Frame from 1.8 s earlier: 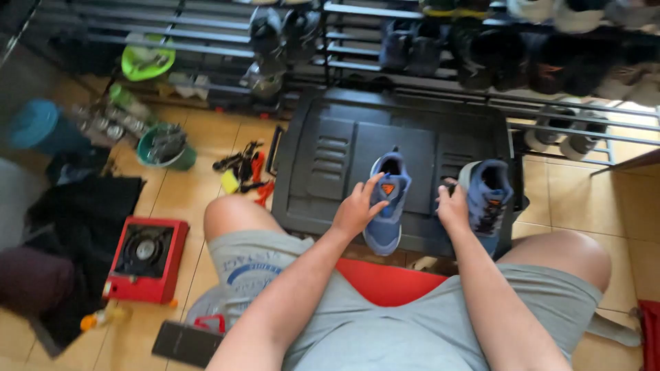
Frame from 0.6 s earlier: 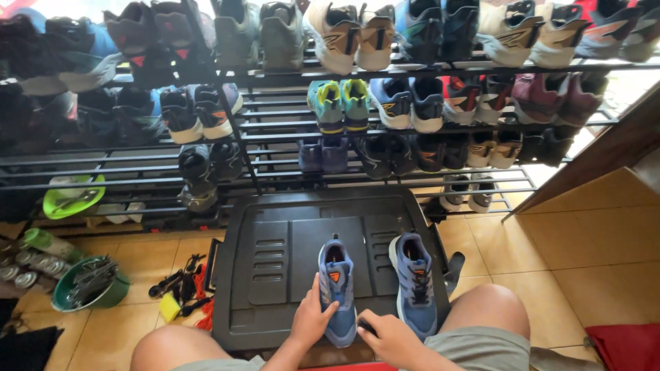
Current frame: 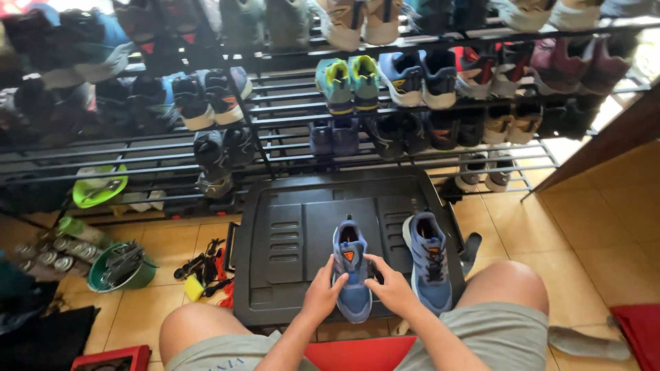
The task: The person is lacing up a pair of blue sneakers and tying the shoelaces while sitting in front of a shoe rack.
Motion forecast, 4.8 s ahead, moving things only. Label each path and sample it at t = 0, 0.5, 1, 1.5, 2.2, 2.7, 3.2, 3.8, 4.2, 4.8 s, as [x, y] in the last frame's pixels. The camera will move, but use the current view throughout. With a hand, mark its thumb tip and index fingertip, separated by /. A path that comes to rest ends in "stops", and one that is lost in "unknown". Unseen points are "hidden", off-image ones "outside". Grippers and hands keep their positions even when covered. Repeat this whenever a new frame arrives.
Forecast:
black shoelace: [375, 276] [370, 268] [370, 272] [356, 278] [347, 269] [347, 272] [346, 277] [347, 279] [334, 267] [344, 270]
left hand: [346, 274]/[333, 254] outside/[461, 356] [621, 228]/[604, 249] [348, 286]/[348, 273] [346, 275]/[346, 264] [344, 272]/[339, 264] [344, 275]/[344, 272] [344, 274]/[343, 279] [276, 254]/[279, 255] [337, 277]/[336, 253]
right hand: [368, 281]/[363, 259] [363, 278]/[362, 257] [362, 279]/[360, 264] [366, 275]/[360, 284] [356, 271]/[351, 264] [356, 275]/[350, 270] [349, 282]/[346, 281] [348, 283]/[347, 289] [359, 273]/[361, 283] [360, 275]/[356, 282]

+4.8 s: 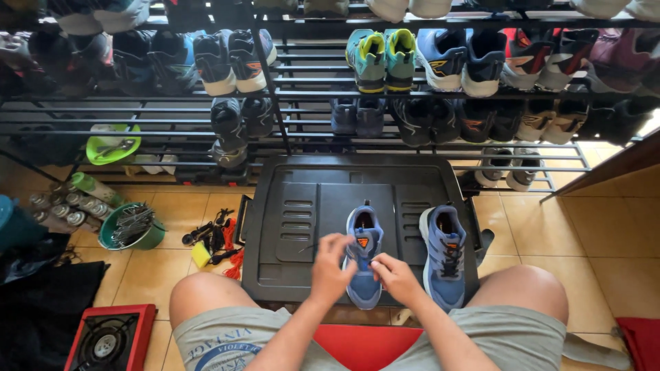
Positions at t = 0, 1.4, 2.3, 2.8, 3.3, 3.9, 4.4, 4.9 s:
black shoelace: [359, 257] [334, 243] [337, 240] [335, 231] [328, 232] [324, 236] [313, 240] [325, 236]
left hand: [352, 263]/[353, 239] [292, 233]/[293, 239] [330, 242]/[333, 247] [335, 259]/[340, 240] [317, 239]/[319, 245] [296, 234]/[278, 221] [360, 263]/[358, 266] [313, 237]/[316, 242]
right hand: [374, 262]/[369, 269] [379, 254]/[378, 260] [371, 260]/[372, 268] [370, 262]/[374, 270] [371, 262]/[376, 276] [382, 254]/[381, 263] [373, 262]/[376, 274] [386, 249]/[387, 265]

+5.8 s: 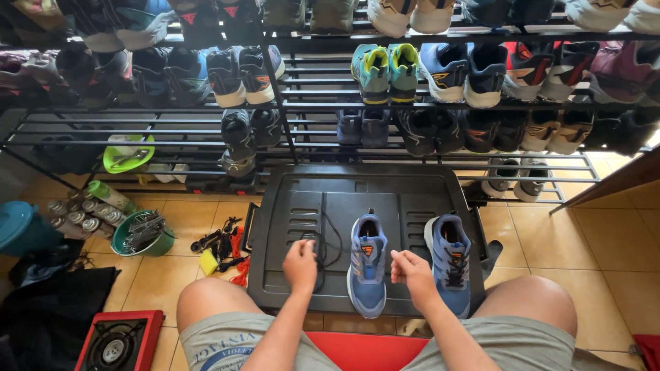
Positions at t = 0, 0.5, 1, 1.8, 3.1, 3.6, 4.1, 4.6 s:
left hand: [309, 244]/[314, 245] [368, 273]/[374, 271] [364, 269]/[364, 275] [372, 278]/[370, 284] [364, 272]/[366, 270] [366, 273]/[368, 271] [365, 280]/[367, 276] [367, 263]/[369, 254]
right hand: [393, 254]/[394, 270] [371, 271]/[362, 270] [371, 270]/[373, 283] [393, 258]/[374, 255] [373, 276]/[373, 275] [370, 275]/[369, 279] [391, 260]/[390, 259] [387, 275]/[387, 279]

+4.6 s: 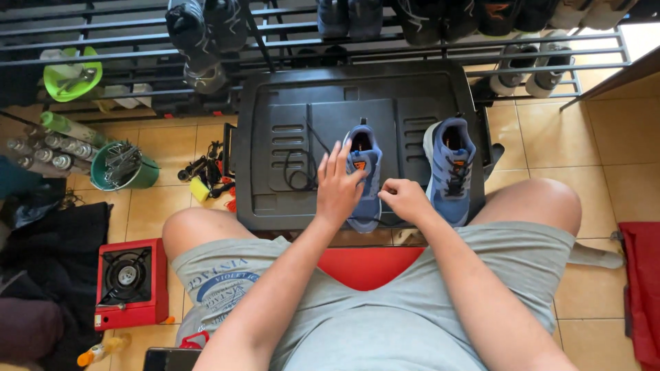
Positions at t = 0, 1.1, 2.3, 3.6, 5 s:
black shoelace: [304, 173] [305, 173] [300, 175] [300, 179] [345, 175]
left hand: [359, 183]/[361, 174] [369, 192]/[368, 188] [366, 194]/[367, 195] [364, 197]/[368, 191] [331, 167]/[332, 168]
right hand: [381, 193]/[381, 198] [374, 201]/[381, 205] [371, 201]/[375, 206] [372, 204]/[368, 189] [367, 196]/[374, 191]

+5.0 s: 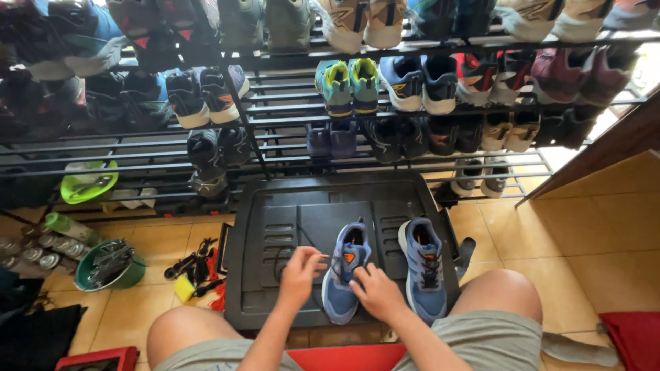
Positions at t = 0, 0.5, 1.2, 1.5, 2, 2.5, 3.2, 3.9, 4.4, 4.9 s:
black shoelace: [330, 264] [297, 264] [291, 265] [296, 266] [298, 265] [298, 267] [306, 278] [306, 270] [302, 280] [310, 279]
left hand: [318, 257]/[319, 258] [327, 271]/[329, 270] [333, 270]/[335, 271] [353, 305]/[348, 292] [358, 326]/[351, 318] [354, 323]/[348, 318] [362, 341]/[358, 345] [339, 282]/[333, 299] [349, 289]/[349, 300] [351, 290]/[352, 300]
right hand: [351, 284]/[357, 279] [355, 285]/[361, 285] [355, 281]/[363, 291] [373, 261]/[370, 270] [381, 259]/[386, 250] [356, 309]/[369, 311] [360, 334]/[364, 339] [384, 280]/[390, 282] [354, 293]/[353, 297] [361, 298]/[355, 268]

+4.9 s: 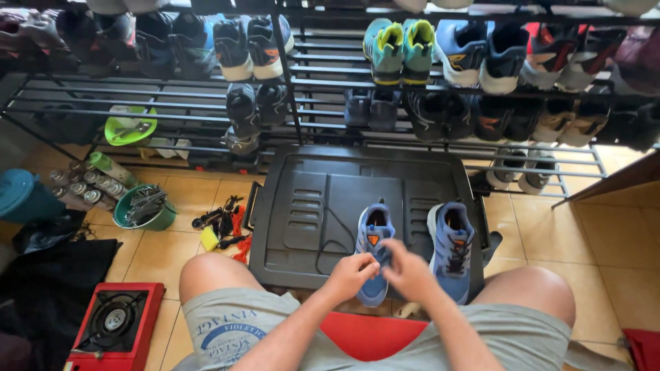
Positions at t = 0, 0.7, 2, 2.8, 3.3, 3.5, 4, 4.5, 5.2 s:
black shoelace: [336, 247] [344, 247] [371, 240] [353, 261] [370, 269] [370, 271] [368, 269] [367, 273] [369, 268]
left hand: [377, 264]/[376, 273] [371, 261]/[367, 271] [332, 225]/[334, 234] [337, 226]/[336, 226] [364, 271]/[366, 263] [369, 274]/[370, 267] [366, 263]/[364, 266] [364, 266]/[363, 267] [365, 270]/[358, 275]
right hand: [385, 272]/[382, 243] [389, 267]/[386, 241] [398, 254]/[401, 257] [376, 274]/[380, 276] [372, 267]/[365, 249] [370, 268]/[365, 255] [368, 267]/[367, 262] [367, 267]/[364, 264] [374, 272]/[366, 266]

